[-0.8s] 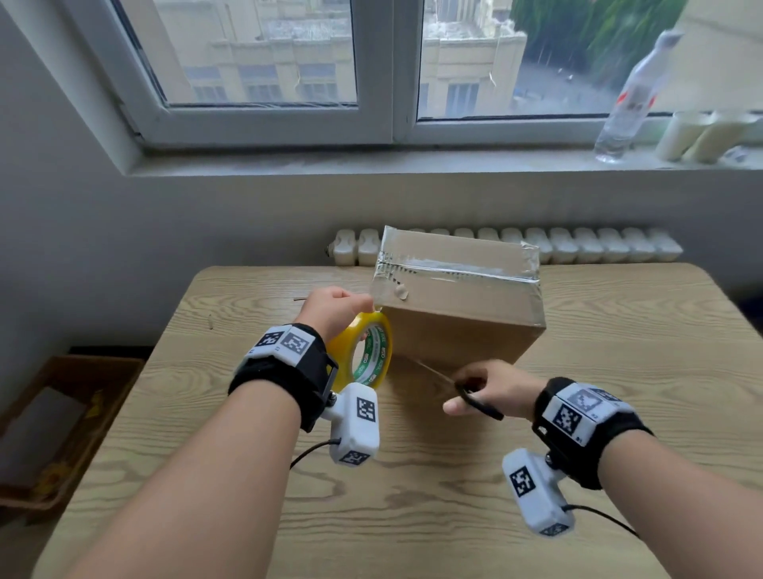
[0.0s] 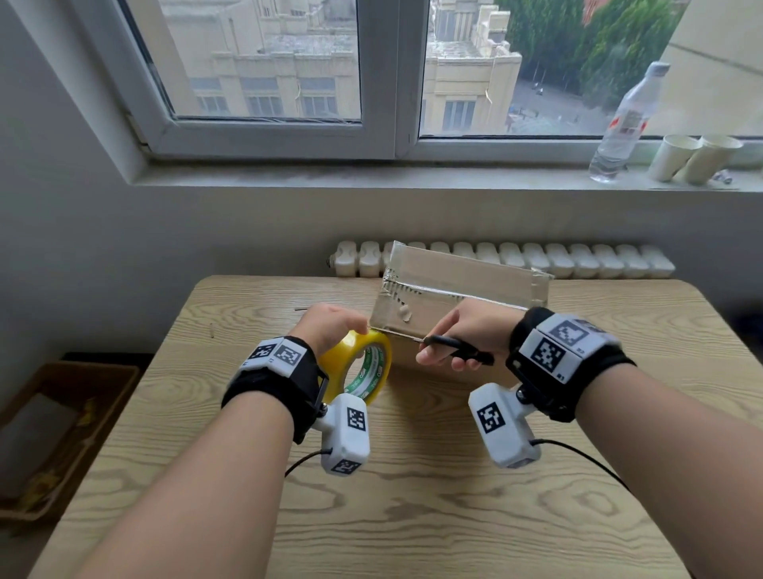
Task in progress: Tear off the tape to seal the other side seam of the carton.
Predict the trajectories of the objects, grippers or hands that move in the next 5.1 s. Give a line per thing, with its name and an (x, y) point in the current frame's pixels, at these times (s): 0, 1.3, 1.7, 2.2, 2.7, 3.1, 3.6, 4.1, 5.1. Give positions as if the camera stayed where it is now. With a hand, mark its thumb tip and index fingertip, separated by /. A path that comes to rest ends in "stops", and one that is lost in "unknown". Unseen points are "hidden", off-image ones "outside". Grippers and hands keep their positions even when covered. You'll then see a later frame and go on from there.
brown cardboard carton: (460, 303) (460, 303) (460, 303) (460, 303) (460, 303) (460, 303) (460, 303) (459, 312) (445, 319)
yellow tape roll: (359, 367) (291, 378) (256, 351) (246, 369) (250, 374) (249, 373) (239, 367) stops
black-handled scissors: (434, 343) (368, 358) (340, 354) (317, 373) (314, 376) (313, 383) (315, 408) stops
left hand: (370, 333)/(373, 330) (305, 335)/(293, 360) (270, 372)/(263, 362) (244, 392)/(251, 384) (237, 392)/(251, 388) (244, 399)/(254, 392) (276, 361)/(289, 363) (415, 302)/(401, 259) (425, 289)/(403, 239)
right hand: (415, 358)/(420, 357) (366, 362)/(364, 350) (330, 363)/(331, 352) (306, 390)/(309, 381) (305, 390)/(308, 381) (309, 392)/(308, 392) (347, 369)/(342, 374) (522, 268)/(522, 256) (502, 255)/(506, 247)

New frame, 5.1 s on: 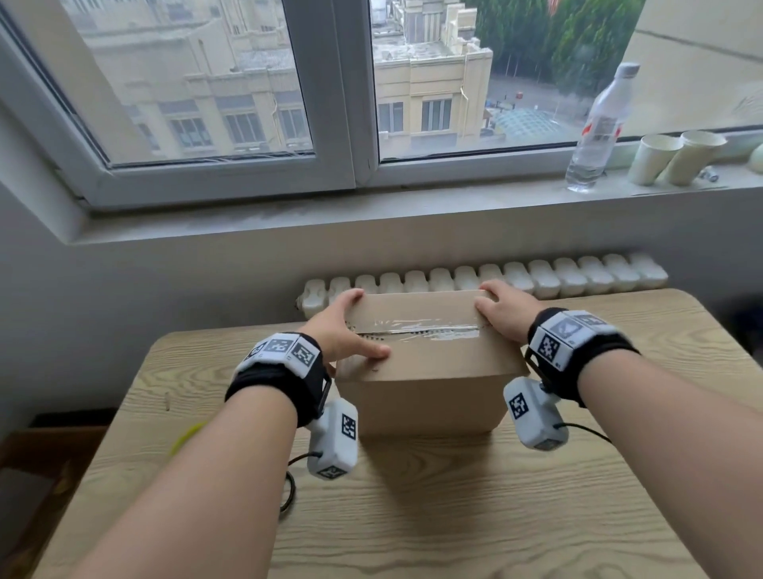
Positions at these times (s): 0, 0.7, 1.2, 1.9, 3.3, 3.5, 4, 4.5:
brown cardboard carton: (426, 361) (427, 358) (425, 358) (431, 358) (429, 388) (434, 387) (465, 336) (479, 324)
left hand: (389, 353)/(363, 290) (393, 348)/(359, 289) (391, 353)/(349, 290) (392, 350)/(347, 294) (334, 421)/(351, 430) (339, 343)/(353, 387) (411, 342)/(423, 314) (434, 322)/(442, 300)
right hand: (476, 299)/(481, 286) (520, 321)/(520, 343) (488, 316)/(494, 287) (500, 300)/(495, 325) (536, 433)/(515, 427) (550, 372)/(525, 381) (559, 320)/(550, 320) (575, 303)/(572, 304)

